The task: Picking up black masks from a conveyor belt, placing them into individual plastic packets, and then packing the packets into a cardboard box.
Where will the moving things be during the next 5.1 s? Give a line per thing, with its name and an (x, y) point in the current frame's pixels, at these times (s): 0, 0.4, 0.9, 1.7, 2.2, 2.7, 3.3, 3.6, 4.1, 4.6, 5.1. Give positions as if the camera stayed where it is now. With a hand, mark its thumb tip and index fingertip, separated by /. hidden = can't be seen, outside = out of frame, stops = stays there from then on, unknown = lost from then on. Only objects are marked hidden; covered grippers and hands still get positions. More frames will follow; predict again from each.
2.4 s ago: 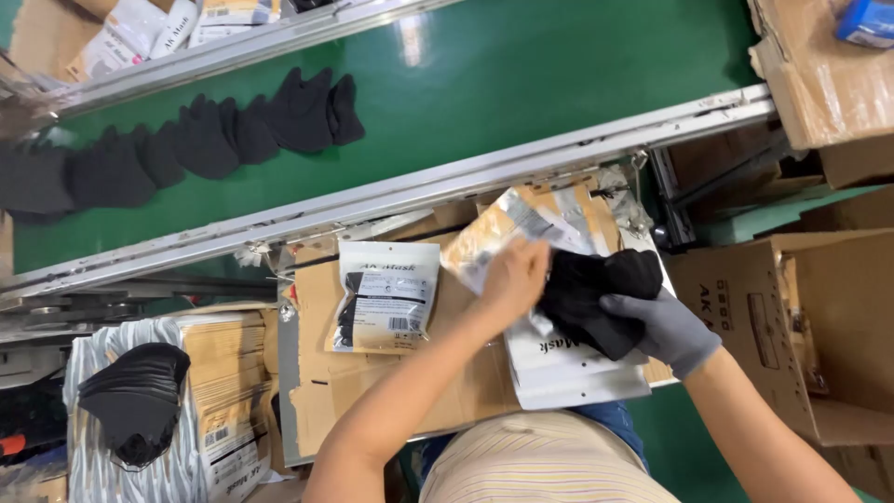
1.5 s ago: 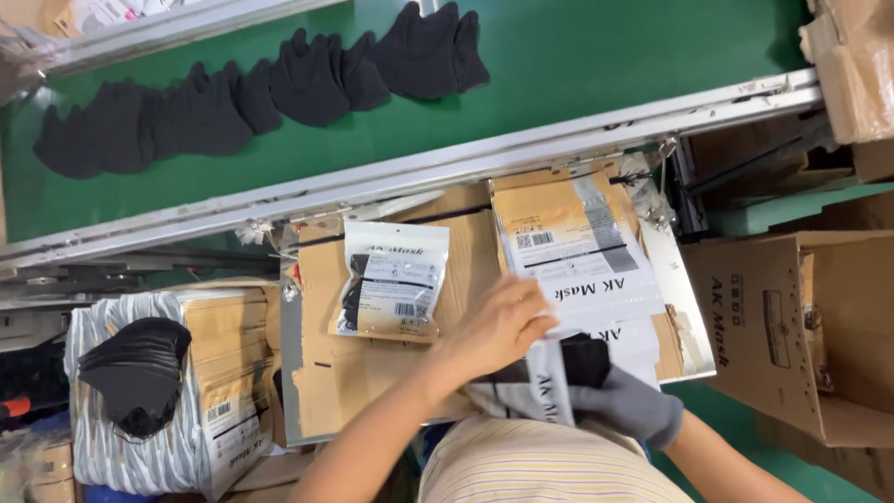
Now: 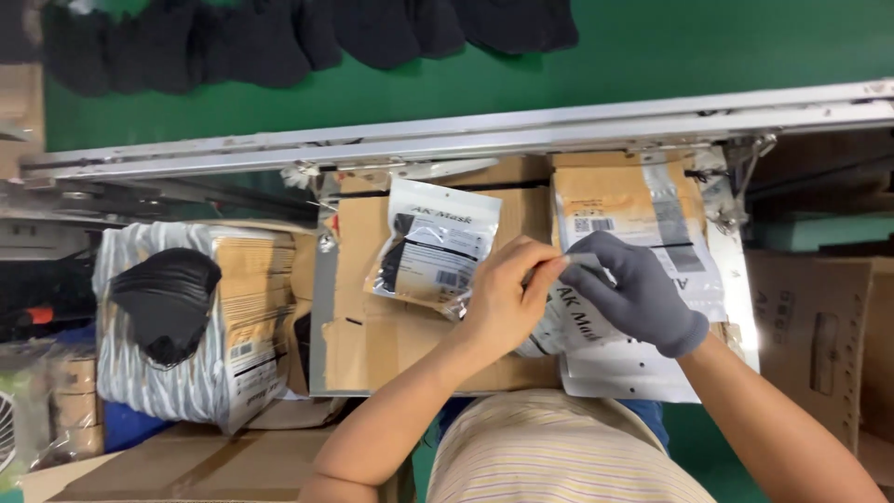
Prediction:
AK Mask plastic packet: (552, 319) (475, 246) (427, 228) stops
AK Mask plastic packet: (631, 228) (631, 228) (631, 228) (631, 228) (631, 228) (631, 228) (631, 228) (631, 228) (631, 228) (631, 228) (610, 255)
bunch of black masks: (461, 21) (461, 21) (461, 21) outside outside outside (650, 201) (642, 190) (631, 210) (634, 217) (716, 216)
left hand: (561, 262)/(556, 260) (417, 202)/(411, 202) (354, 230)/(298, 210) (425, 96)/(397, 30) (443, 41)/(433, 14) (503, 56)/outside (588, 260)/(583, 131) (589, 248)/(587, 152) (578, 272)/(622, 161) (605, 294)/(604, 271) (608, 296)/(618, 275)
right hand: (570, 280)/(571, 258) (560, 237)/(565, 219) (460, 272)/(435, 228) (771, 96)/(780, 90) (686, 36)/(736, 56) (626, 63)/(658, 42) (605, 245)/(643, 147) (600, 232)/(621, 157) (589, 241)/(588, 198) (628, 250)/(620, 198) (690, 255)/(689, 193)

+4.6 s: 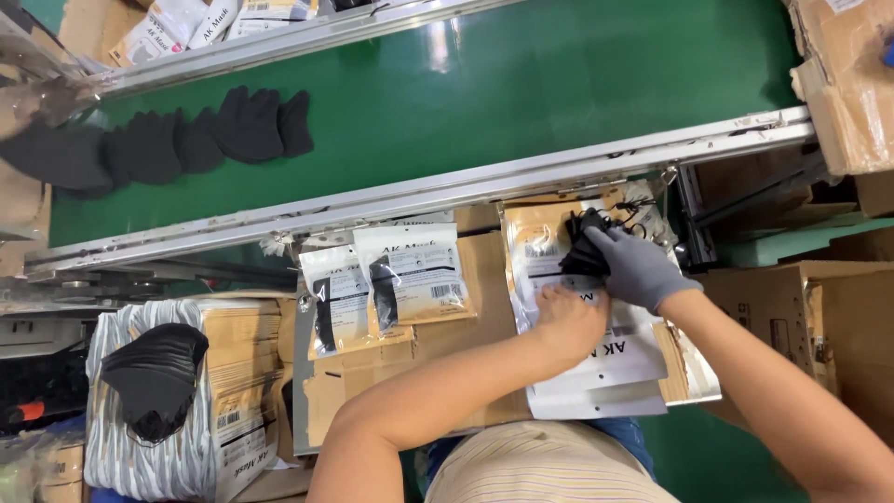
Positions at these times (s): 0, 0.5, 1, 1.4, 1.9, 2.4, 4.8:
AK Mask plastic packet: (559, 268) (566, 281) (551, 260) (570, 289) (511, 384) (439, 336) (369, 292)
bunch of black masks: (590, 245) (652, 233) (618, 319) (621, 277) (478, 365) hidden hidden
left hand: (587, 319)/(585, 296) (589, 320)/(595, 299) (593, 287)/(599, 256) (602, 336)/(599, 292) (579, 372)/(573, 368) (453, 269)/(456, 265) (154, 383)/(131, 386)
right hand: (603, 275)/(589, 226) (654, 275)/(645, 217) (612, 313)/(606, 297) (605, 303)/(594, 286) (558, 375)/(540, 368) (490, 302)/(490, 294) unknown

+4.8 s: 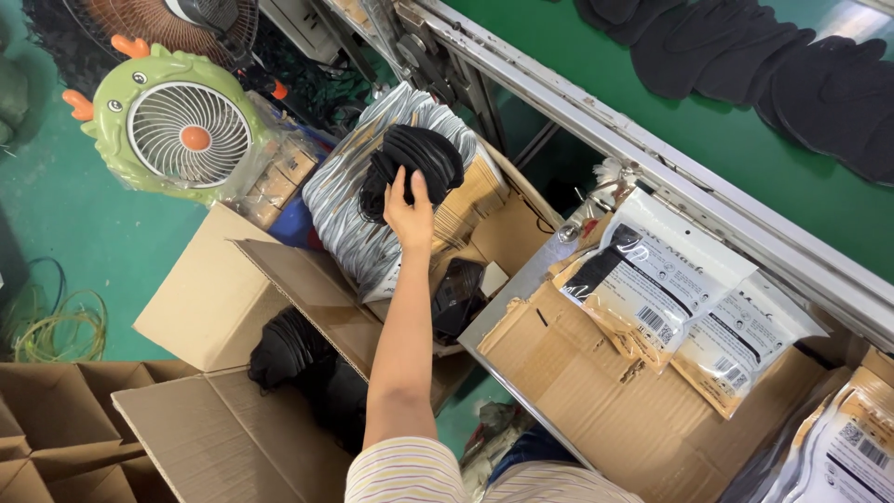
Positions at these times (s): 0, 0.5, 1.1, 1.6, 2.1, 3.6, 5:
bunch of black masks: (824, 98) (824, 98) (824, 98) outside outside outside outside
single black mask: (391, 184) (388, 171) (791, 12) (805, 99) (804, 103) hidden hidden
left hand: (414, 177)/(396, 163) (393, 183)/(374, 174) (729, 76)/(773, 32) (764, 161)/(809, 125) (766, 164)/(812, 131) (867, 476)/outside outside

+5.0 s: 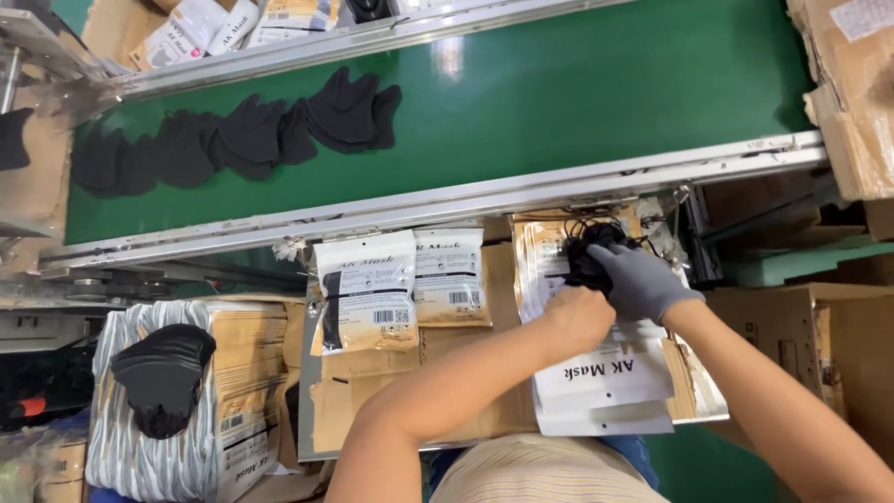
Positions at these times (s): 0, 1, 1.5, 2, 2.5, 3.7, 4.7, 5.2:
AK Mask plastic packet: (556, 272) (547, 288) (529, 301) (511, 416) (536, 385) (428, 295) (408, 277) (408, 277)
bunch of black masks: (594, 254) (635, 325) (613, 321) (570, 404) hidden hidden hidden hidden
bunch of black masks: (279, 133) (279, 133) (279, 133) (279, 133) (279, 133) (279, 133) (449, 106) (490, 90)
left hand: (589, 326)/(590, 327) (592, 315)/(597, 281) (589, 337)/(591, 293) (571, 378)/(572, 377) (574, 311)/(561, 311) (406, 273)/(366, 241) (398, 169)/(384, 127) (470, 148)/(454, 92)
right hand: (605, 294)/(593, 248) (616, 333)/(609, 306) (601, 334)/(596, 317) (552, 437)/(542, 417) (563, 329)/(561, 320) (679, 236)/(709, 236) (697, 142)/(729, 135) (577, 79)/(641, 81)

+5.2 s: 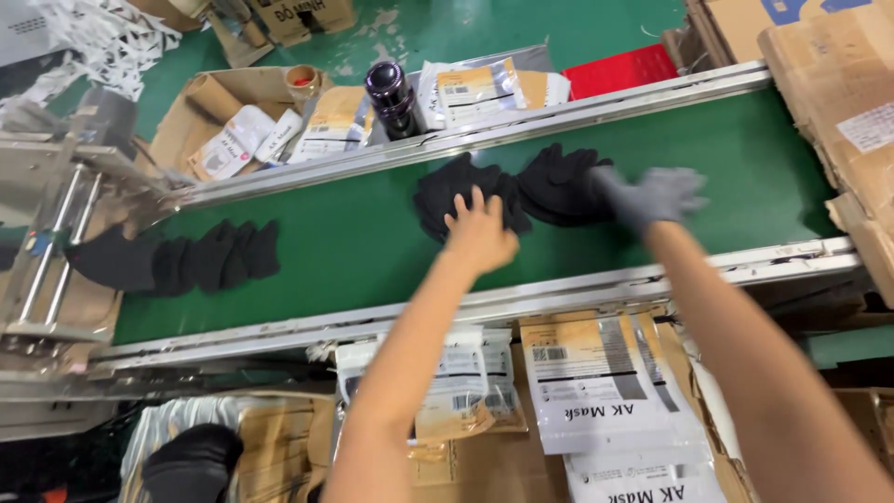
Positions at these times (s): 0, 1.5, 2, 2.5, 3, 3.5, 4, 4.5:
AK Mask plastic packet: (590, 384) (590, 384) (582, 368) (608, 388) (591, 377) (635, 423) outside (489, 476)
bunch of black masks: (520, 193) (607, 391) (633, 373) (753, 429) (679, 469) (701, 440) (514, 502) hidden
left hand: (500, 238)/(485, 188) (582, 390)/(595, 302) (587, 400)/(594, 395) (608, 415)/(613, 404) (618, 384)/(613, 383) (670, 457)/(668, 429) outside (483, 403)/(490, 399)
right hand: (601, 175)/(663, 174) (604, 386)/(595, 323) (641, 376)/(630, 334) (730, 444)/(734, 409) (663, 435)/(650, 415) (660, 435)/(644, 414) outside/(594, 495) (541, 445)/(545, 436)

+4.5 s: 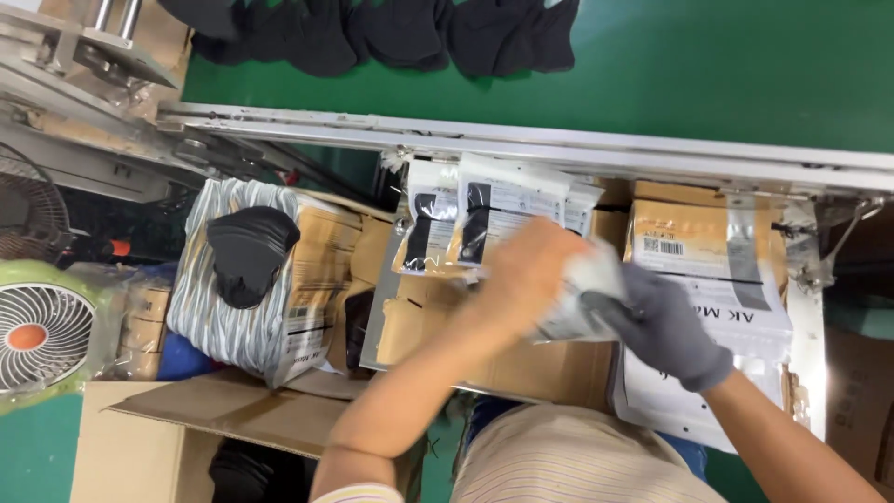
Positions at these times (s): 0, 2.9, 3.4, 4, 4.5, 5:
AK Mask plastic packet: (570, 293) (471, 228) stops
single black mask: hidden (244, 270) (242, 274) (218, 267) (506, 8) (524, 28)
left hand: (558, 245)/(570, 240) (270, 243)/(230, 264) (270, 242)/(230, 261) (223, 273)/(214, 279) (486, 57)/(496, 17) (528, 72)/(530, 48)

